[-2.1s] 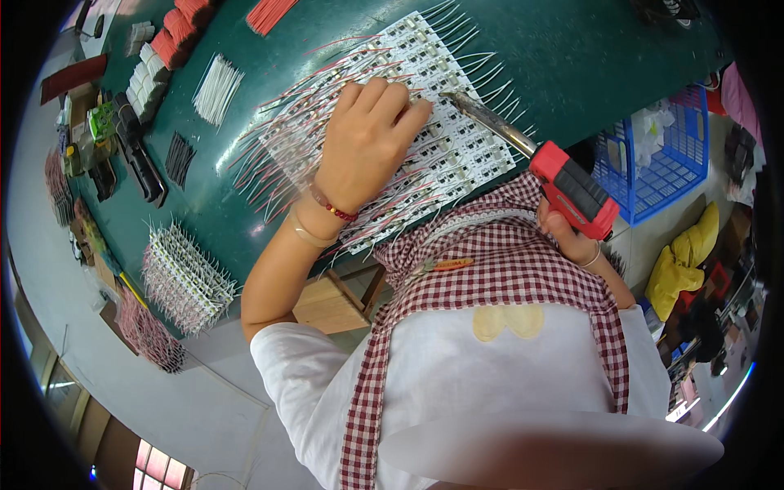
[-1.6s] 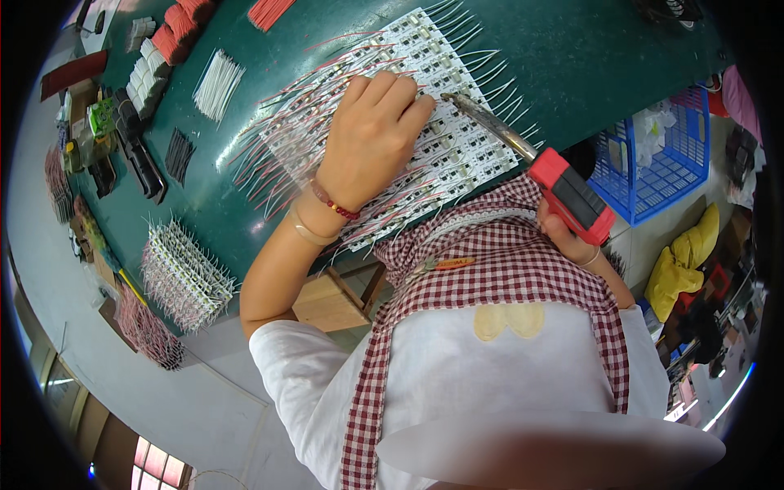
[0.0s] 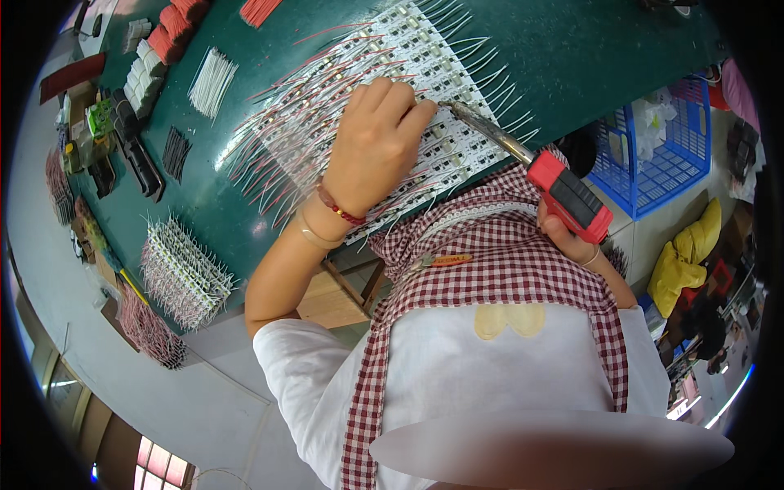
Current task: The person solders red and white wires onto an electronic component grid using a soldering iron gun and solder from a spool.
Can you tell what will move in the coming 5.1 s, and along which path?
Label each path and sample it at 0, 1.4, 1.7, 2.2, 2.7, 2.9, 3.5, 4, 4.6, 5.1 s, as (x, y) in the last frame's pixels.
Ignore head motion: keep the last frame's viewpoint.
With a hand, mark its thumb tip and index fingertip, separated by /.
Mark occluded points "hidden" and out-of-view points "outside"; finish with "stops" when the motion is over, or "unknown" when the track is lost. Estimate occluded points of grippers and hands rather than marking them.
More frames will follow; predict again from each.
red soldering gun: (549, 175) (558, 187) (557, 187) (569, 183) (568, 193) (564, 197) (562, 195) (562, 196) (575, 199) (568, 207)
small bunch of red wires: (435, 104) (441, 116) (441, 115) (440, 116) (447, 128) (448, 129) (449, 128) (450, 127) (452, 127) (457, 141)
left hand: (412, 120)/(431, 107) (421, 128)/(438, 122) (422, 128)/(440, 120) (421, 130)/(438, 121) (429, 144)/(443, 135) (431, 142)/(444, 135) (434, 143)/(446, 135) (435, 143)/(444, 134) (433, 144)/(450, 135) (440, 156)/(452, 147)
right hand: (538, 222)/(539, 209) (545, 232)/(546, 218) (546, 231)/(546, 221) (548, 229)/(546, 215) (551, 236)/(550, 222) (551, 238)/(550, 226) (550, 237)/(550, 225) (548, 237)/(550, 226) (552, 239)/(554, 228) (556, 248)/(558, 236)

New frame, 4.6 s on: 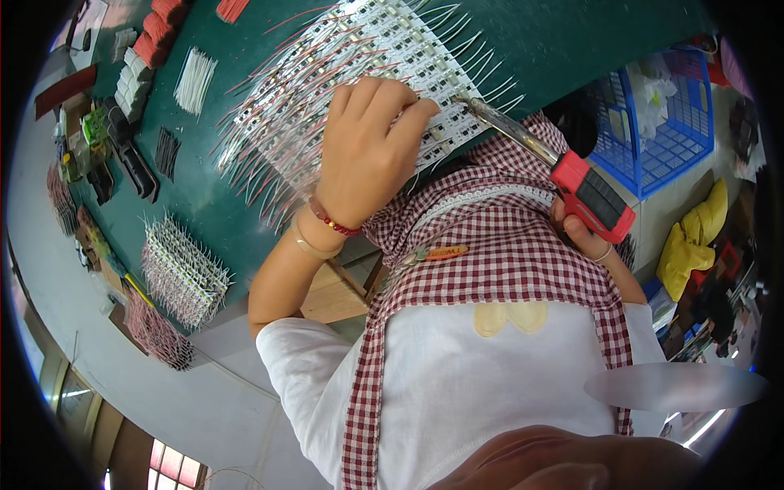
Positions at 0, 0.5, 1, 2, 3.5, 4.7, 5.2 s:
red soldering gun: (573, 176) (567, 184) (574, 180) (628, 112) (562, 180) (625, 90) (631, 75)
small bunch of red wires: (432, 103) (439, 118) (439, 117) hidden hidden hidden hidden
single red wire: hidden hidden hidden outside (442, 126) hidden hidden
left hand: (414, 123)/(430, 111) (423, 135)/(434, 125) (424, 138)/(435, 125) outside (421, 146)/(440, 132) (447, 164)/(431, 143) (209, 79)/(201, 81)
right hand: (552, 220)/(553, 208) (556, 229)/(558, 216) (557, 225)/(556, 212) (618, 159)/(596, 112) (554, 226)/(552, 213) (622, 141)/(595, 94) (627, 125)/(598, 80)

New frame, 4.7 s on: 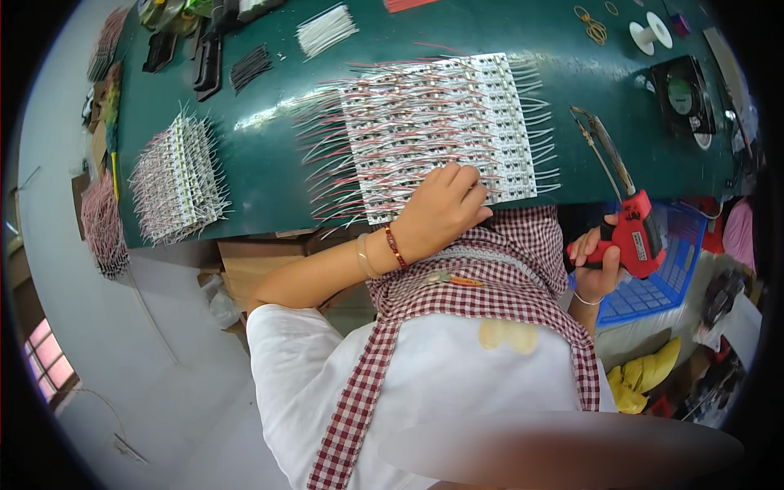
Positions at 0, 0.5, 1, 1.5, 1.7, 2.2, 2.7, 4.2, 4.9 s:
red soldering gun: (632, 216) (640, 206) (649, 195) (653, 195) (654, 196) (657, 193) (642, 141) (601, 148) (584, 153)
small bunch of white wires: hidden hidden hidden (331, 22) (334, 20) (346, 29) (452, 48) (490, 64) (489, 67)
left hand: (483, 218)/(483, 195) (334, 39)/(327, 35) (331, 33)/(326, 31) (329, 28)/(329, 26) (325, 18)/(329, 18) (346, 26)/(357, 22) (441, 47)/(446, 40) (463, 75)/(483, 68) (466, 80)/(487, 72)
right hand: (617, 250)/(609, 214) (625, 239)/(616, 204) (633, 229)/(621, 193) (637, 230)/(626, 193) (637, 232)/(626, 194) (643, 229)/(629, 191) (643, 183)/(621, 150) (584, 196)/(579, 197) (563, 204)/(568, 193)

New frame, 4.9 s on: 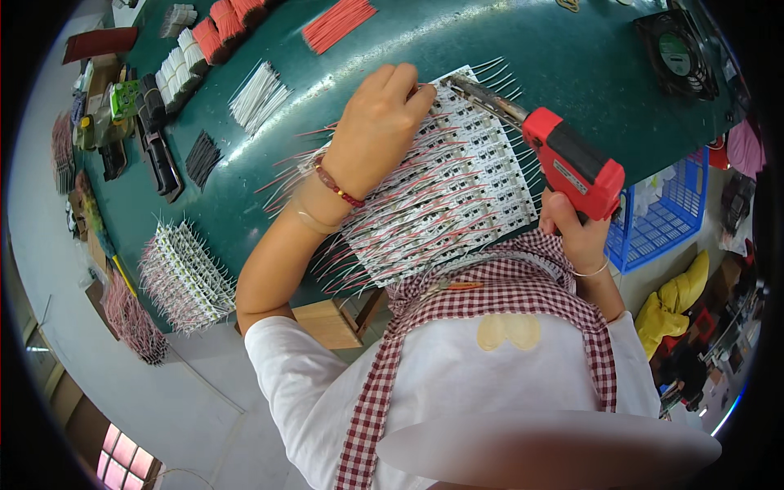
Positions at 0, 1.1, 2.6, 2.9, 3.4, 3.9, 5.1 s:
red soldering gun: (551, 140) (551, 156) (556, 170) (543, 169) (553, 167) (537, 167) (692, 185)
small bunch of white wires: (431, 85) (442, 99) (441, 109) (441, 111) (440, 110) (440, 110) (433, 118)
left hand: (413, 107)/(431, 91) (418, 120)/(441, 104) (420, 127)/(440, 116) (422, 127)/(438, 116) (423, 126)/(438, 116) (420, 128)/(439, 116) (423, 136)/(435, 119)
right hand: (542, 198)/(545, 184) (545, 211)/(547, 201) (543, 226)/(542, 219) (540, 218)/(538, 208) (546, 219)/(542, 197) (531, 218)/(531, 197) (674, 224)/(664, 176)

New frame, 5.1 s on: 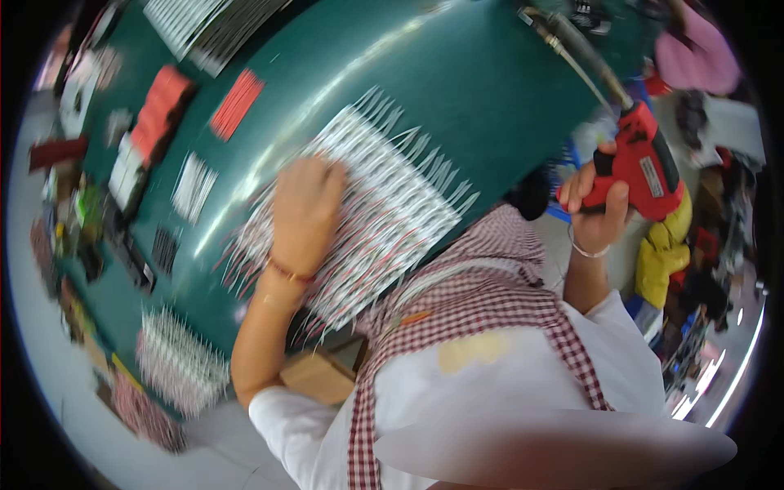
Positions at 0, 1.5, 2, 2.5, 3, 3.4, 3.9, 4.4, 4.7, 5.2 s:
red soldering gun: (633, 137) (478, 186) (469, 195) (486, 194) (470, 194) (480, 193) (481, 205) (480, 208) (478, 210) (484, 207)
small bunch of white wires: (341, 165) (352, 167) (354, 168) (350, 170) (351, 168) (351, 169) (359, 179) stops
left hand: (337, 185)/(342, 166) (341, 195)/(348, 176) (342, 191)/(353, 173) (340, 189)/(349, 174) (341, 191)/(350, 174) (342, 191)/(352, 175) (347, 199)/(358, 184) (353, 201)/(358, 189) (351, 203)/(358, 188) (351, 196)/(360, 183)
right hand: (623, 188)/(599, 139) (478, 239)/(476, 226) (472, 244)/(471, 229) (484, 248)/(476, 231) (472, 243)/(469, 229) (479, 240)/(473, 227) (479, 254)/(477, 243) stops

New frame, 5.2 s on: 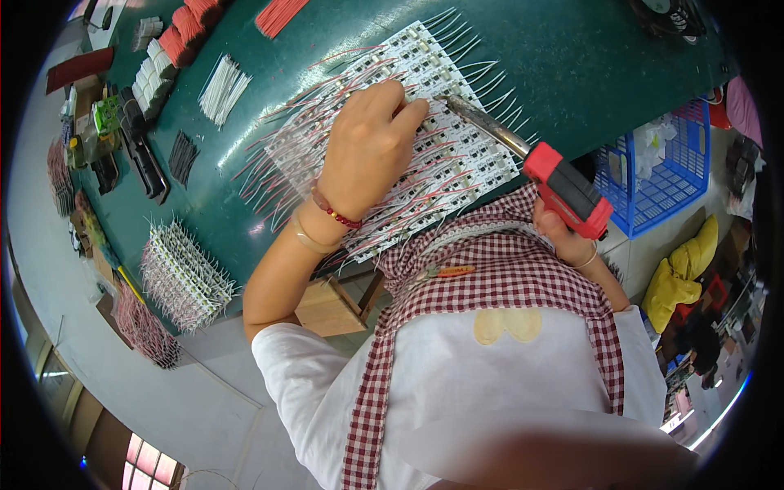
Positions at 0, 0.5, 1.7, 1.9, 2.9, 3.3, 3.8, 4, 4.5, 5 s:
red soldering gun: (546, 168) (549, 165) (550, 164) (550, 163) (566, 170) (558, 176) (554, 179) (557, 180) (564, 180) (553, 181)
left hand: (410, 119)/(424, 106) (405, 116)/(416, 105) (402, 117)/(413, 105) (404, 115)/(413, 104) (410, 139)/(424, 121) (417, 132)/(429, 120) stops
right hand: (533, 216)/(531, 199) (536, 216)/(533, 200) (547, 213)/(540, 212) (539, 217)/(532, 199) (555, 218)/(545, 210) (547, 228)/(540, 216) (542, 228)/(538, 211) (541, 229)/(536, 211) (554, 229)/(548, 226) (540, 226)/(536, 211)

